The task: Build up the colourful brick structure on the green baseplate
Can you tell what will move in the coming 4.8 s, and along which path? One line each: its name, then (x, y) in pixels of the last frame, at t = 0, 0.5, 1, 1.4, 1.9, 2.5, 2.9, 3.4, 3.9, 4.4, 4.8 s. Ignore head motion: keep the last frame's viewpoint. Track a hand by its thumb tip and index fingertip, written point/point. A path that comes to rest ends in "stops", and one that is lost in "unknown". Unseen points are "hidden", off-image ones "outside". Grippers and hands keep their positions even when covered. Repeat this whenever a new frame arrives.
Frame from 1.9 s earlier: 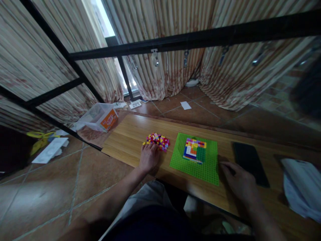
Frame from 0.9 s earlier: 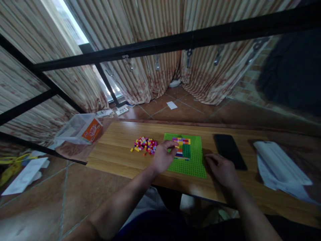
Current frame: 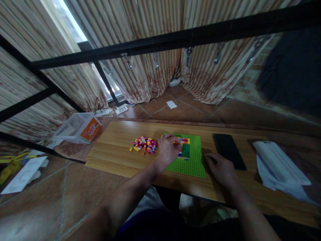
pile of small colourful bricks: (144, 145) (144, 145) (144, 145) (144, 145) (147, 145) (148, 148) (149, 150) stops
small red brick: hidden hidden hidden hidden hidden hidden hidden hidden (155, 160) (188, 146) (182, 142)
left hand: (179, 145)/(181, 145) (177, 145)/(180, 145) (178, 145)/(180, 148) (170, 150)/(173, 144) (137, 141)/(140, 137) (147, 141)/(152, 139) (138, 138)/(143, 135) (140, 132)/(141, 130) stops
right hand: (207, 158)/(203, 157) (207, 158)/(204, 157) (207, 158)/(204, 158) (208, 160)/(207, 159) (148, 148)/(150, 139) (151, 138)/(151, 135) (155, 143)/(154, 139) (156, 166)/(159, 161) (156, 161)/(154, 161) (188, 146)/(187, 145) (182, 141)/(184, 144)

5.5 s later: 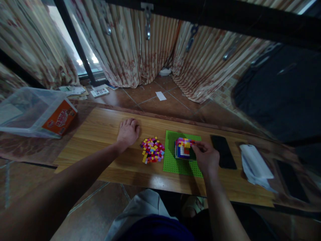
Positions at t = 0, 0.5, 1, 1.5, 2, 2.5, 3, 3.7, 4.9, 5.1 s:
small purple brick: hidden hidden hidden (160, 159) (162, 158) (197, 149) (192, 145) hidden hidden hidden
right hand: (193, 144)/(194, 144) (192, 144)/(194, 144) (164, 163)/(161, 159) (161, 162)/(159, 159) (164, 161)/(160, 159) (200, 152)/(197, 148) (196, 147)/(191, 146) (200, 144)/(200, 141) (173, 158)/(168, 154) (163, 159)/(160, 157)

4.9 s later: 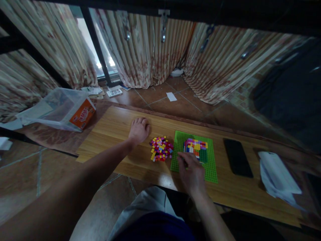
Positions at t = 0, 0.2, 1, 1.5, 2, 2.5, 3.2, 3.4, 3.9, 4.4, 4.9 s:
small magenta brick: hidden (170, 153) (198, 154) (202, 148) (202, 147) (202, 147) (203, 147) hidden hidden hidden hidden
small purple brick: hidden hidden hidden hidden hidden hidden hidden hidden (164, 153) (168, 154) (206, 151)
right hand: (182, 157)/(177, 154) (172, 157)/(169, 156) (199, 156)/(198, 154) (203, 149)/(202, 149) (204, 150)/(203, 149) (204, 149)/(204, 148) (204, 148)/(205, 147) (205, 151)/(204, 149) (167, 158)/(164, 153) (170, 156)/(166, 155) (207, 153)/(206, 152)

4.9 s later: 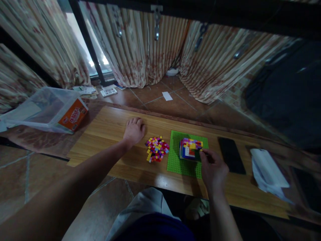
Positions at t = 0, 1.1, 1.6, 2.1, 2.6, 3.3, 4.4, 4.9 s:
small toy brick: hidden hidden hidden (159, 161) (161, 160) (200, 149) (202, 147) hidden
right hand: (202, 152)/(201, 151) (201, 149)/(201, 146) (202, 150)/(202, 148) (162, 164)/(158, 161) (165, 162)/(160, 161) (202, 151)/(200, 150) (202, 148)/(205, 145) (207, 154)/(207, 152)

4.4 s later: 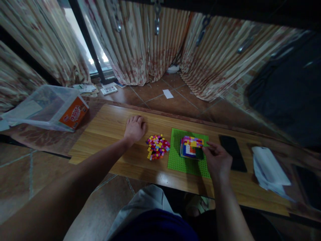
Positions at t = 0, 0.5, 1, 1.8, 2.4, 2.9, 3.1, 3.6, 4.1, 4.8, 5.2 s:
small pink brick: hidden hidden hidden hidden (162, 151) (165, 149) (167, 148) (167, 150) (166, 148) (166, 148) (205, 148)
right hand: (203, 146)/(205, 143) (208, 152)/(208, 149) (168, 159)/(164, 156) (167, 151)/(165, 151) (164, 150)/(163, 151) (165, 149)/(164, 148) (165, 149)/(166, 149) (164, 151)/(163, 149) (166, 149)/(164, 149) (166, 148)/(164, 149) (209, 148)/(204, 146)

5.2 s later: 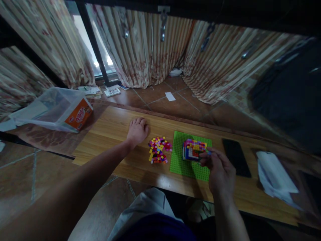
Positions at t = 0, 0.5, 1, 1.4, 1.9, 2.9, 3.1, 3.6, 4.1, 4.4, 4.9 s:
small toy brick: hidden hidden hidden hidden hidden hidden hidden (169, 147) (194, 151) (192, 148) (192, 147)
right hand: (212, 152)/(207, 149) (211, 151)/(210, 150) (209, 151)/(210, 144) (206, 153)/(211, 142) (211, 147)/(211, 143) (201, 149)/(197, 144) (174, 151)/(169, 148) (171, 152)/(166, 146) (197, 154)/(193, 151) (194, 149)/(192, 147) (194, 148)/(193, 148)

